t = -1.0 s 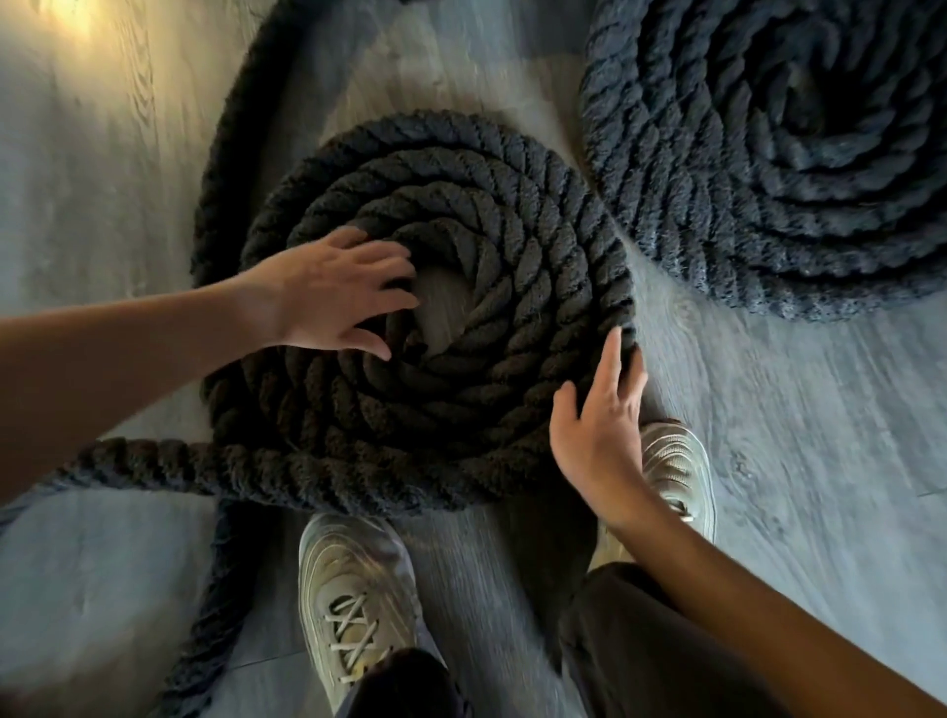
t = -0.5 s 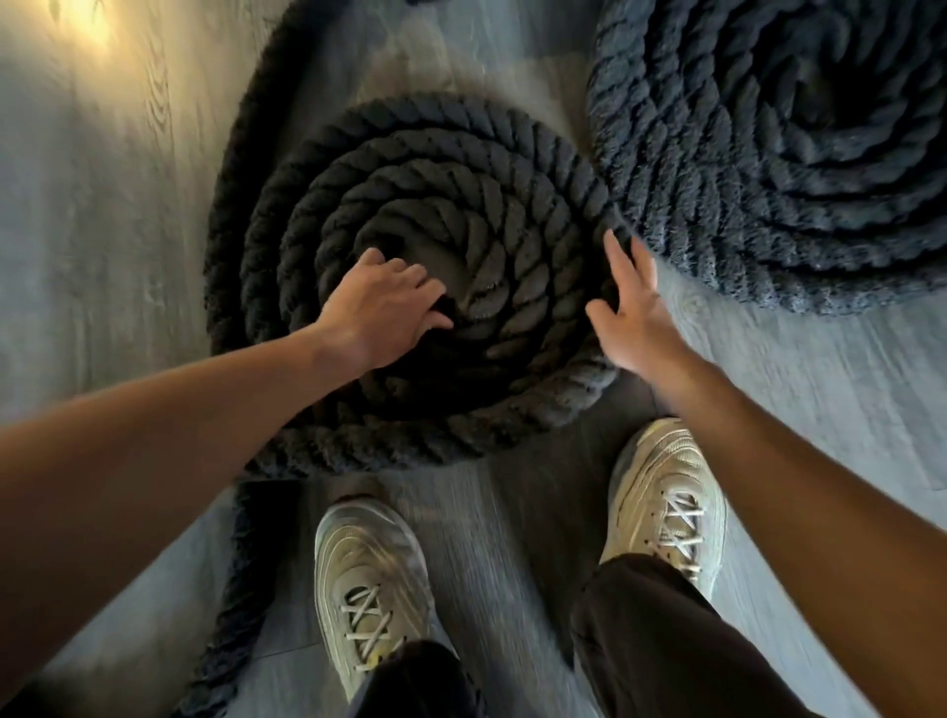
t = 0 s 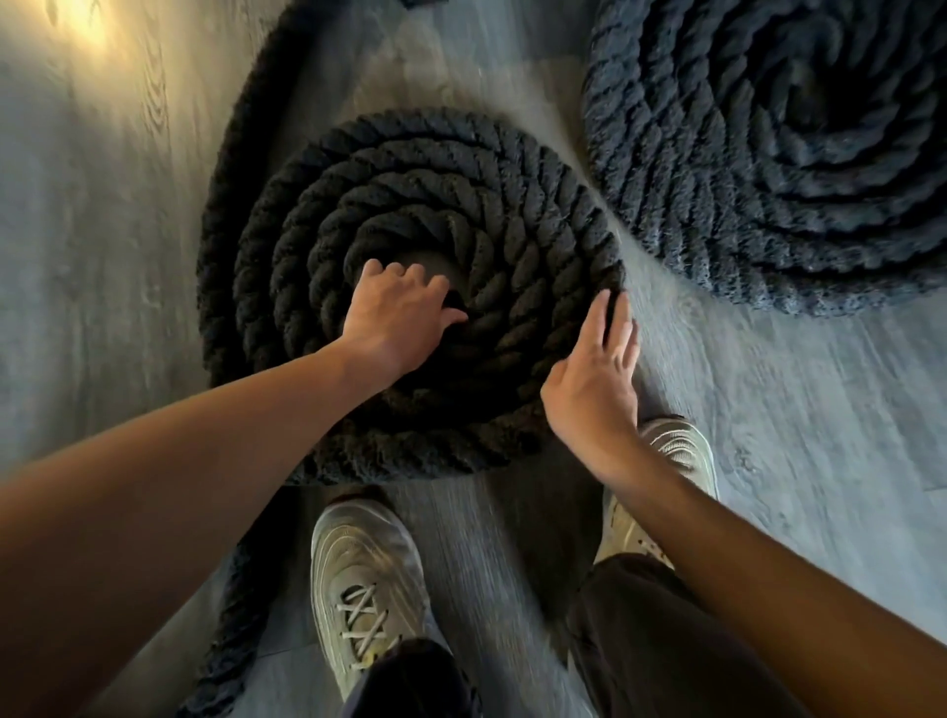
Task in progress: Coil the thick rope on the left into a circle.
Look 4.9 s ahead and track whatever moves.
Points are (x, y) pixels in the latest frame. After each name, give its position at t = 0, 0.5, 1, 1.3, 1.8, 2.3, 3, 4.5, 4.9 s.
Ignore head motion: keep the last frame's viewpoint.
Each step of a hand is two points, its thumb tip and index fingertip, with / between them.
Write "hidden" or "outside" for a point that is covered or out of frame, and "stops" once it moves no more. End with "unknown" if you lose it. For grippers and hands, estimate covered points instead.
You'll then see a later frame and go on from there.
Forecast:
thick black rope: (426, 289) (427, 294) (423, 286) (410, 252) (411, 237) (410, 243) (414, 267) (397, 259) (403, 282)
left hand: (460, 311)/(424, 295) (429, 316)/(416, 275) (324, 338)/(302, 308) (317, 343)/(297, 302) (326, 318)/(299, 293) (334, 353)/(248, 280) (311, 355)/(274, 339) (340, 411)/(267, 358) (263, 361)/(204, 343)
right hand: (571, 362)/(610, 297) (577, 351)/(591, 282) (515, 377)/(576, 333) (541, 299)/(573, 248) (510, 325)/(562, 288) (555, 300)/(576, 250) (522, 370)/(578, 331) (549, 256)/(576, 215) (523, 363)/(579, 319)

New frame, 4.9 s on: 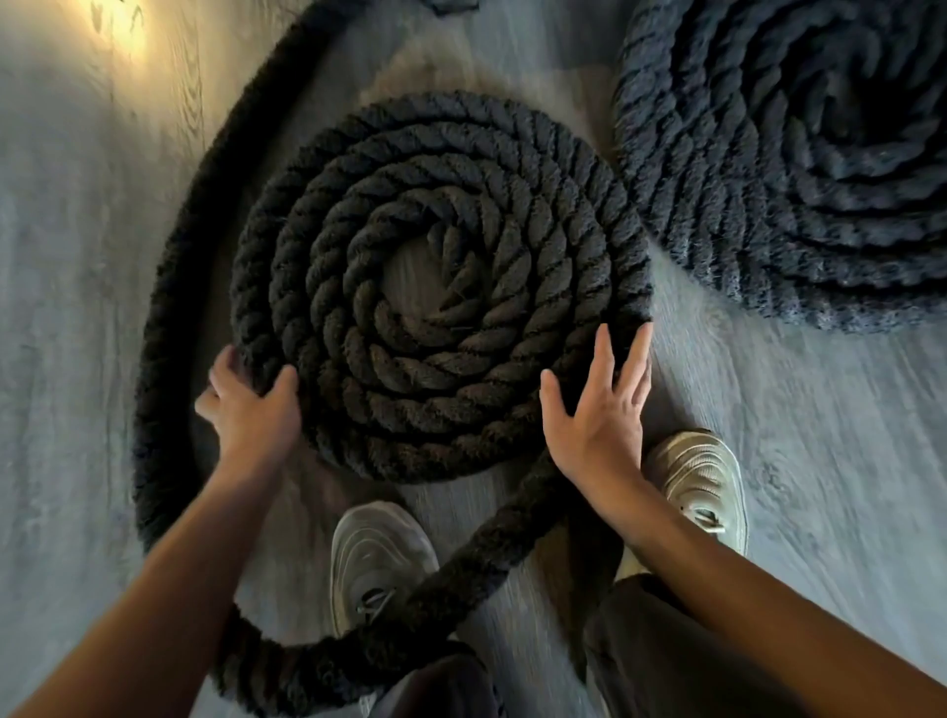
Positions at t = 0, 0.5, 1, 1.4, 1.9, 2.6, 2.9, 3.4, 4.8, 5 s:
thick black rope: (429, 287) (424, 286) (430, 305) (423, 301) (426, 297) (412, 245) (410, 247) (417, 278) (427, 277) (427, 276)
left hand: (289, 362)/(233, 343) (326, 408)/(238, 372) (275, 354)/(233, 333) (285, 388)/(245, 362) (301, 393)/(262, 370) (286, 330)/(257, 313) (297, 337)/(261, 322) (337, 394)/(288, 388) (448, 243)/(390, 233) (446, 239)/(395, 236)
right hand: (547, 372)/(605, 328) (580, 278)/(602, 229) (570, 376)/(635, 331) (571, 320)/(617, 266) (548, 359)/(602, 312) (540, 295)/(581, 237) (546, 299)/(581, 240) (574, 307)/(592, 251) (570, 323)/(620, 277) (562, 342)/(613, 299)

